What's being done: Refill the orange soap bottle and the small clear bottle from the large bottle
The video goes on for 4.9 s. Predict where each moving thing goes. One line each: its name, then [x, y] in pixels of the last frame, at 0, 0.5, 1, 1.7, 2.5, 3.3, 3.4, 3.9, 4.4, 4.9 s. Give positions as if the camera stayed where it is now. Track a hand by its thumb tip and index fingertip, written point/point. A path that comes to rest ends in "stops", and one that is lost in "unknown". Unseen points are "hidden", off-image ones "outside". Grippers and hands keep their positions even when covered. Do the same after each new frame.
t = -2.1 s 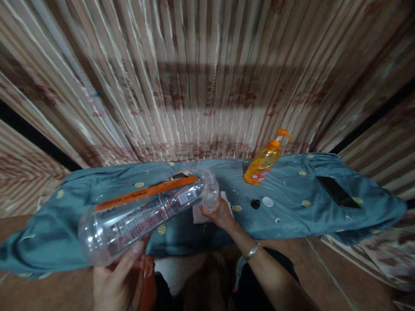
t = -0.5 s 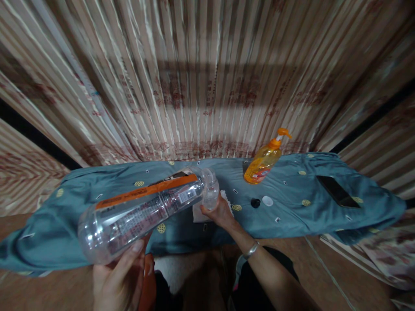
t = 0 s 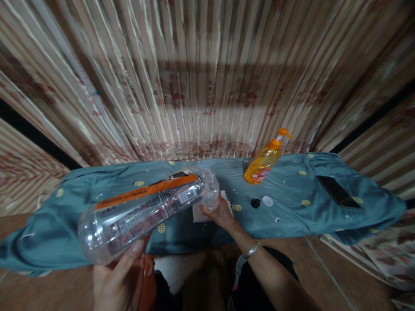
left hand: [150, 231]/[130, 232] [151, 233]/[130, 235] [150, 231]/[131, 233] [149, 231]/[131, 222] [145, 233]/[127, 217] [145, 231]/[127, 218] [144, 230]/[127, 217] [145, 230]/[128, 218] [144, 230]/[127, 221] [145, 233]/[126, 221]

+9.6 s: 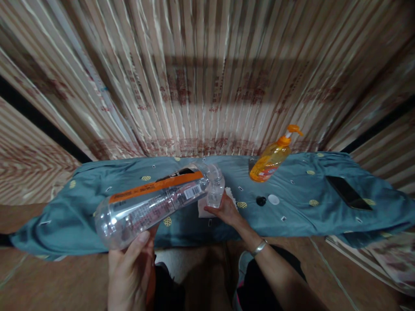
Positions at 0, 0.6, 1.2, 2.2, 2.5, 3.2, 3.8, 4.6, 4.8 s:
left hand: [154, 224]/[136, 209] [153, 222]/[137, 210] [153, 223]/[137, 215] [152, 223]/[135, 217] [152, 222]/[137, 213] [151, 223]/[137, 238] [150, 223]/[135, 220] [152, 222]/[137, 235] [152, 221]/[137, 227]

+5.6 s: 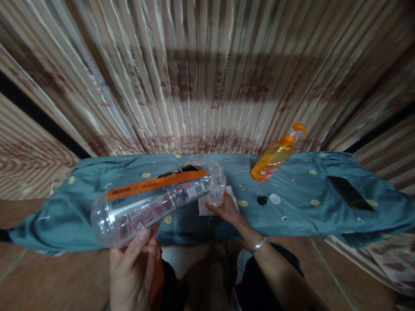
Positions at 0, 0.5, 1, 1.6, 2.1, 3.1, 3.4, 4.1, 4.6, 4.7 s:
left hand: [151, 219]/[137, 216] [153, 221]/[137, 220] [152, 222]/[137, 218] [154, 222]/[137, 213] [151, 220]/[137, 211] [151, 220]/[135, 213] [154, 220]/[137, 212] [151, 223]/[131, 211] stops

